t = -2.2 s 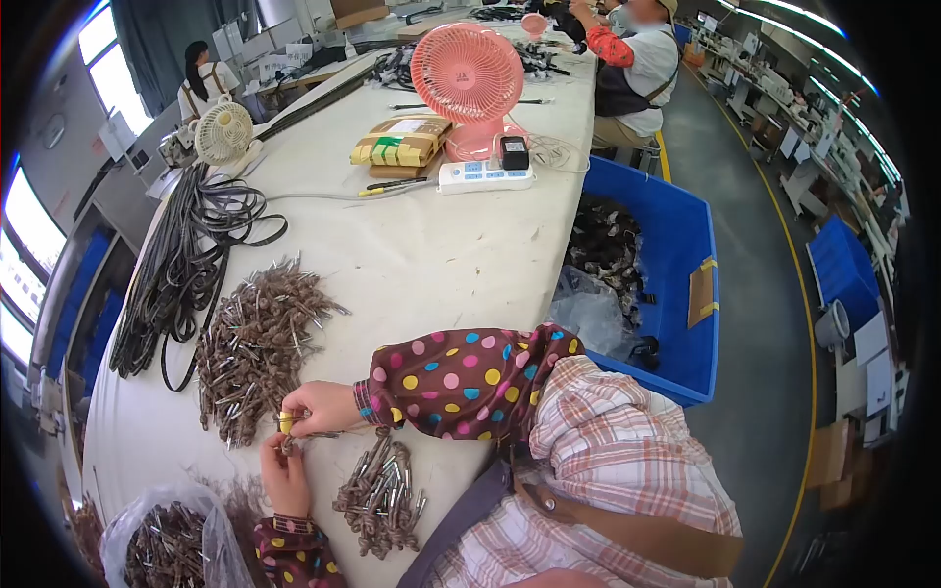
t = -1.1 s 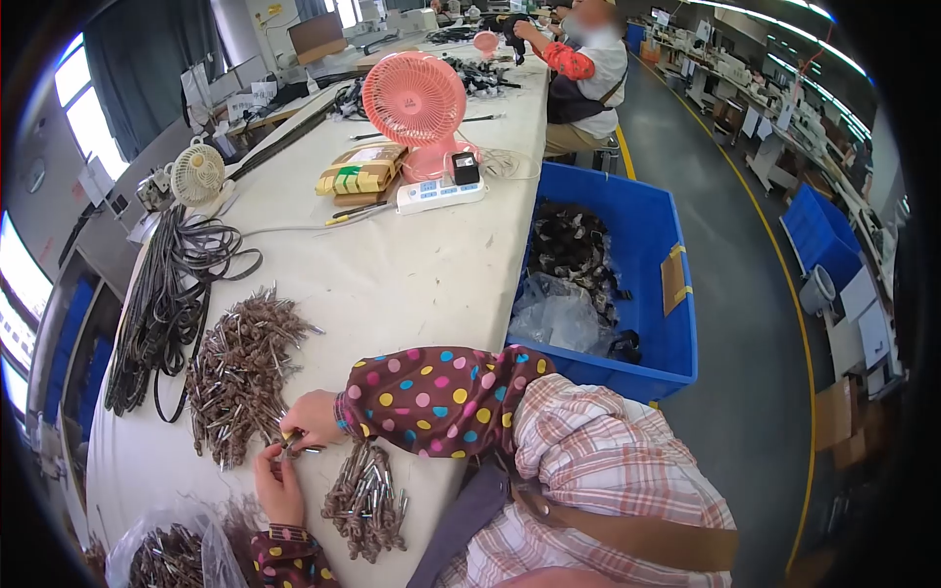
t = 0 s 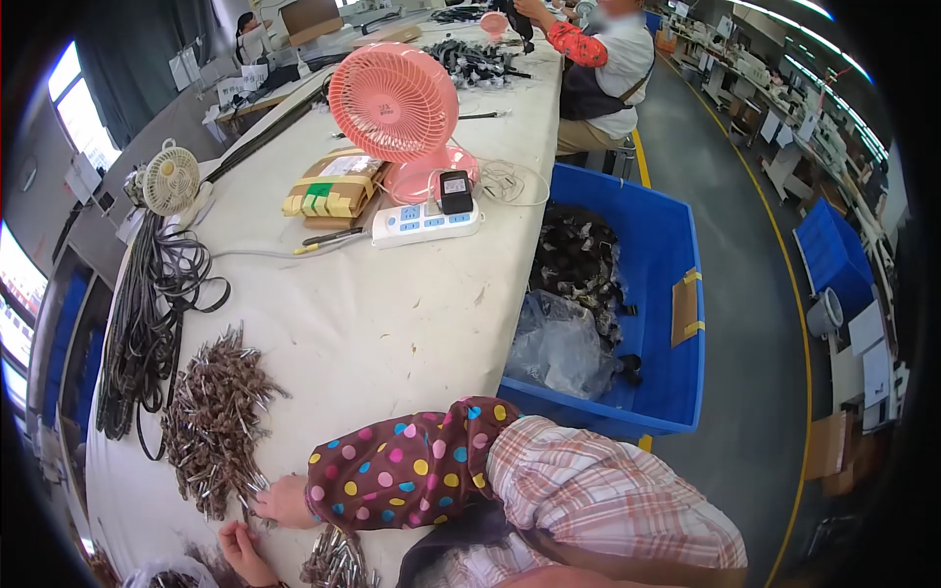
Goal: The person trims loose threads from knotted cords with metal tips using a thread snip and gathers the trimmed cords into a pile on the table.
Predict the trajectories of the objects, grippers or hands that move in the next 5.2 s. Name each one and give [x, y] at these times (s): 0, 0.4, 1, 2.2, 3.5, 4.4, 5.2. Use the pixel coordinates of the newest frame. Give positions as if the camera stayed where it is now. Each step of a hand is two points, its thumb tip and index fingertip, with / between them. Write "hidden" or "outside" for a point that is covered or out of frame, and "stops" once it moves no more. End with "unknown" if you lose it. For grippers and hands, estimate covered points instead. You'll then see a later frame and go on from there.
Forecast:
pink thread snip on a string: [259, 509] [261, 513] [266, 512] [272, 512] [263, 485] [264, 487] hidden
right hand: [285, 522]/[268, 508] [291, 524]/[276, 512] [281, 521]/[275, 509] [281, 521]/[275, 508] [261, 497]/[270, 492] [265, 500]/[270, 493] [269, 504]/[274, 498]

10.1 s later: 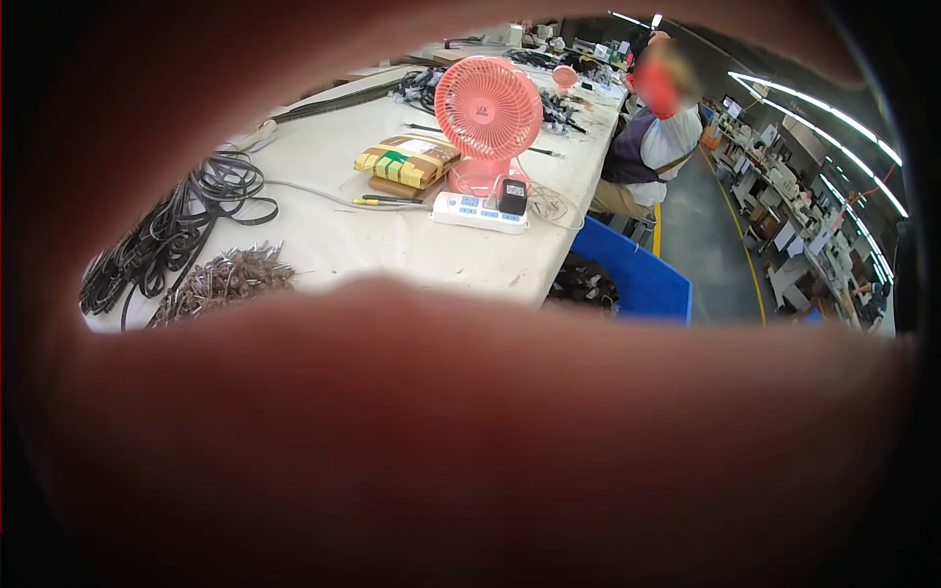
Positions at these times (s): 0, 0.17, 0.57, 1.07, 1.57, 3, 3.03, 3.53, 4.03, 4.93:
pink thread snip on a string: hidden hidden [257, 387] [263, 398] [253, 382] [244, 412] [243, 414] [269, 436] [274, 433] [279, 435]
brown knotted cord with metal tips: [249, 427] [249, 427] [249, 427] [263, 426] [254, 431] [219, 407] [218, 408] [231, 418] [239, 421] [241, 422]
right hand: [261, 412]/[265, 407] [261, 412]/[265, 407] [259, 399]/[258, 394] [263, 414]/[252, 404] [249, 397]/[253, 374] [234, 432]/[236, 378] [234, 433]/[236, 379] [272, 464]/[261, 405] [560, 516]/[571, 526] [542, 527]/[552, 531]

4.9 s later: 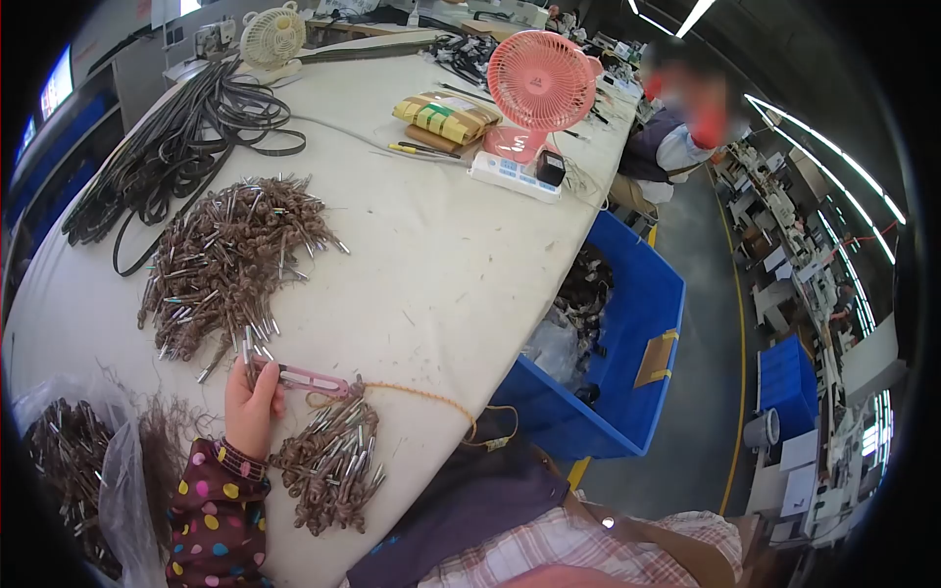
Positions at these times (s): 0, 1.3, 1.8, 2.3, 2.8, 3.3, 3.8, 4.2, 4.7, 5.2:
pink thread snip on a string: [306, 381] [308, 380] [308, 380] [271, 356] [280, 358] [284, 358] [284, 355] [284, 354] [282, 354] [284, 345]
left hand: [272, 365]/[272, 368] [274, 365]/[276, 368] [274, 364]/[276, 368] [261, 356]/[266, 350] [270, 360]/[279, 364] [272, 361]/[281, 363] [276, 362]/[284, 366] [273, 363]/[282, 364] [267, 359]/[273, 356] [290, 395]/[298, 357]
right hand: [538, 496]/[545, 502] [547, 518]/[553, 515] [377, 378]/[368, 335] [276, 382]/[259, 343] [283, 383]/[267, 342] [286, 384]/[268, 344] [289, 382]/[268, 343] [294, 383]/[267, 345] [295, 367]/[280, 339] [281, 348]/[252, 335]

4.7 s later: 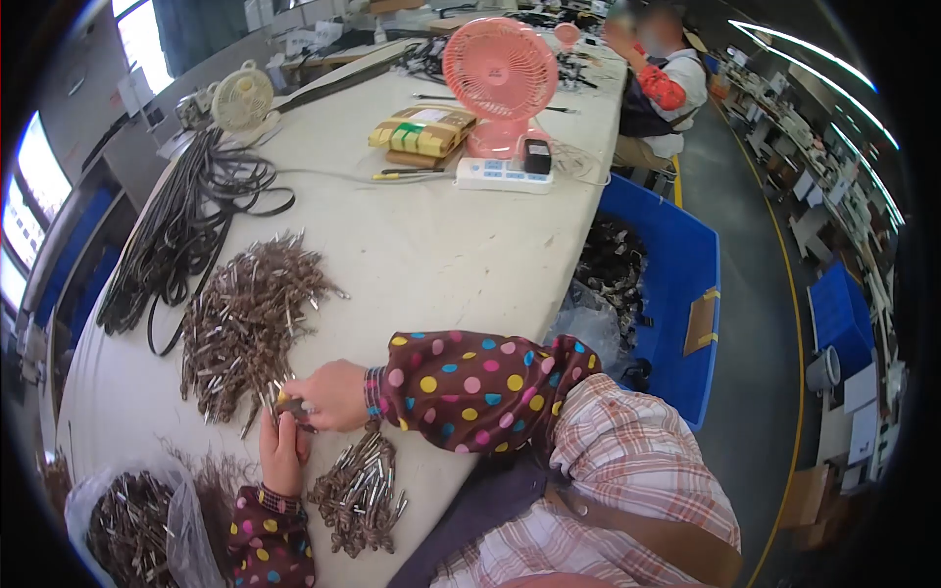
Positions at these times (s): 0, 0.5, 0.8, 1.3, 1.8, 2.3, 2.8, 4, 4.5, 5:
pink thread snip on a string: [298, 406] [295, 400] [290, 369] [300, 380] [302, 395] [302, 400] [297, 408] [292, 401] [289, 410] [295, 383]
brown knotted cord with metal tips: [279, 410] [291, 420] [288, 411] [289, 422] [295, 427] [298, 436] [286, 417] [294, 422] stops
left hand: [287, 413]/[293, 408] [309, 441]/[312, 406] [258, 418]/[283, 401] [294, 431]/[283, 409] [290, 438]/[284, 410] [285, 433]/[288, 423] [294, 437]/[301, 434] [290, 433]/[290, 437] [283, 442]/[287, 443] [287, 433]/[292, 436]
right hand: [312, 416]/[296, 393] [293, 403]/[267, 396] [287, 384]/[278, 376] [288, 399]/[278, 384] [303, 415]/[278, 391] [306, 425]/[273, 395] [300, 434]/[275, 399] [296, 425]/[274, 390] [291, 439]/[263, 403] [282, 408]/[277, 374]

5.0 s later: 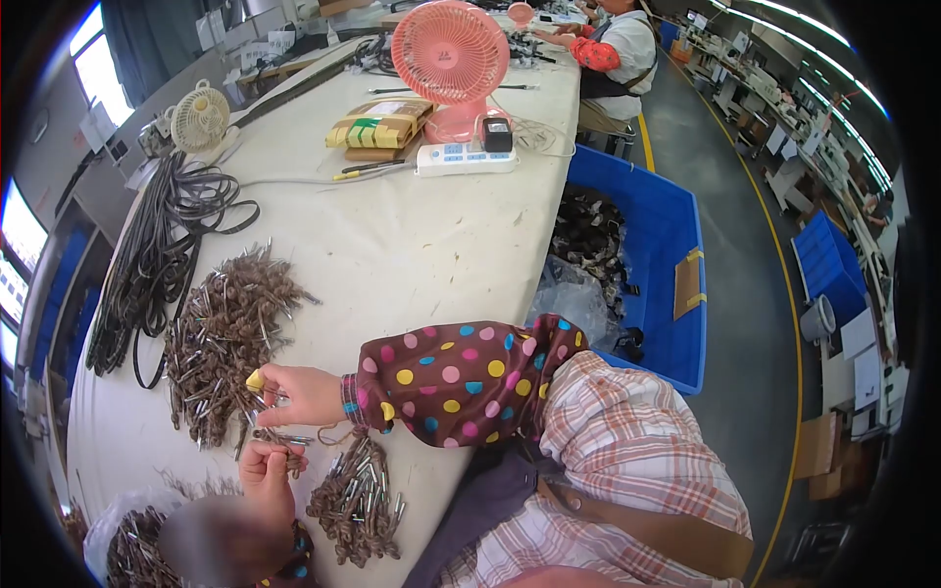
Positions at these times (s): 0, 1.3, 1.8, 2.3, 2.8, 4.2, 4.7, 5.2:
pink thread snip on a string: [275, 397] [270, 416] [272, 429] [276, 423] [272, 427] [269, 389] [268, 406] [272, 424]
brown knotted cord with metal tips: [293, 462] [274, 445] [268, 445] [263, 443] [272, 448] [279, 434] [287, 447] [298, 458]
left hand: [274, 449]/[279, 451] [259, 441]/[261, 434] [251, 440]/[251, 434] [245, 439]/[246, 434] [256, 441]/[254, 435] [224, 452]/[215, 443] [303, 479]/[274, 449] [314, 488]/[315, 471]
right hand: [265, 424]/[257, 390] [267, 436]/[269, 411] [272, 448]/[278, 428] [269, 447]/[267, 421] [271, 440]/[275, 421] [262, 417]/[245, 392] [273, 432]/[267, 422] [282, 447]/[279, 438]

